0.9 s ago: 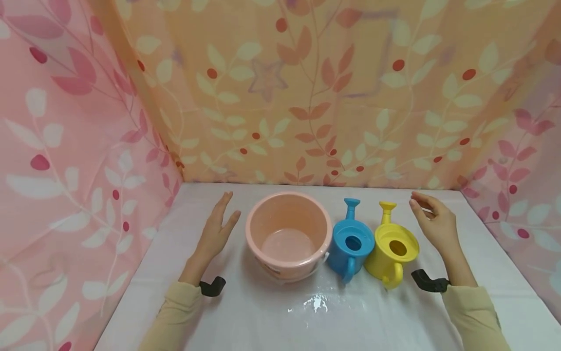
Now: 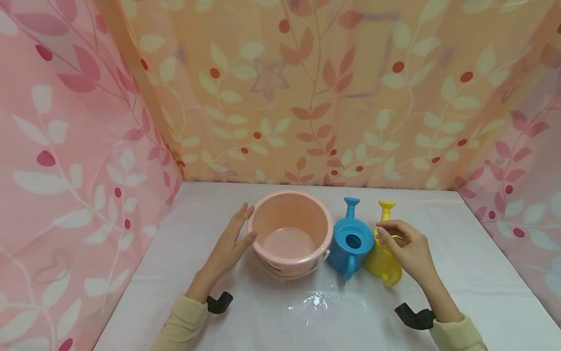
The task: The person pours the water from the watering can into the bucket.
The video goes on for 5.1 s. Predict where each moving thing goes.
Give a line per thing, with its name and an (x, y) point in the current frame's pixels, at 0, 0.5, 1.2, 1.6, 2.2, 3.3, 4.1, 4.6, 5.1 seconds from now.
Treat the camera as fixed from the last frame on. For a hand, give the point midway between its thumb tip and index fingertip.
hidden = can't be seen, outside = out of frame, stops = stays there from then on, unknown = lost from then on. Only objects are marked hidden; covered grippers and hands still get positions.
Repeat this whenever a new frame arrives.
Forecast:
right hand: (379, 230) (367, 254) (350, 269) (344, 268) (345, 264) (350, 264) (352, 266) (360, 264) (372, 262)

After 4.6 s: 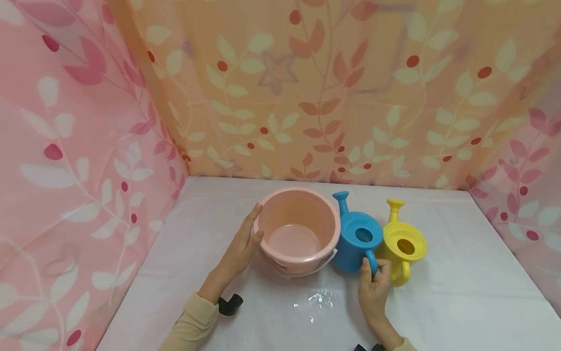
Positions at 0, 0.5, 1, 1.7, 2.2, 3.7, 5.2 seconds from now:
blue watering can: (359, 241) (366, 239) (369, 239) (374, 247) (375, 254) (379, 248) (380, 244)
right hand: (367, 264) (380, 262) (389, 263) (400, 267) (404, 273) (416, 254) (418, 245)

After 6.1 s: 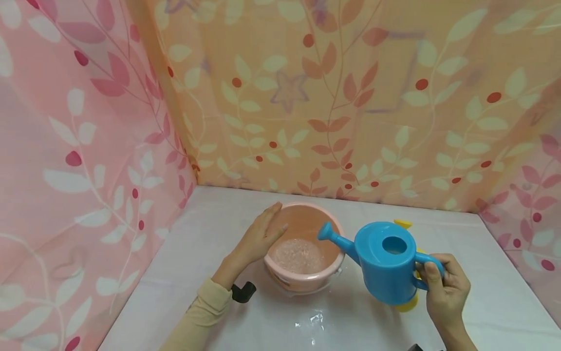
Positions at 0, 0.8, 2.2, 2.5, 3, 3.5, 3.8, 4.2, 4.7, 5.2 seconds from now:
right hand: (425, 262) (421, 257) (419, 250) (418, 248) (417, 247) stops

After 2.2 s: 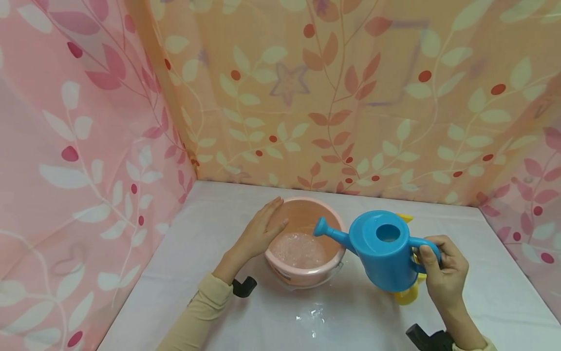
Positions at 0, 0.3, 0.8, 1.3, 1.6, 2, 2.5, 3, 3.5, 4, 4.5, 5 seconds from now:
right hand: (421, 245) (420, 243) (419, 242) (418, 242) (417, 240) (417, 240) (417, 240) (416, 239) stops

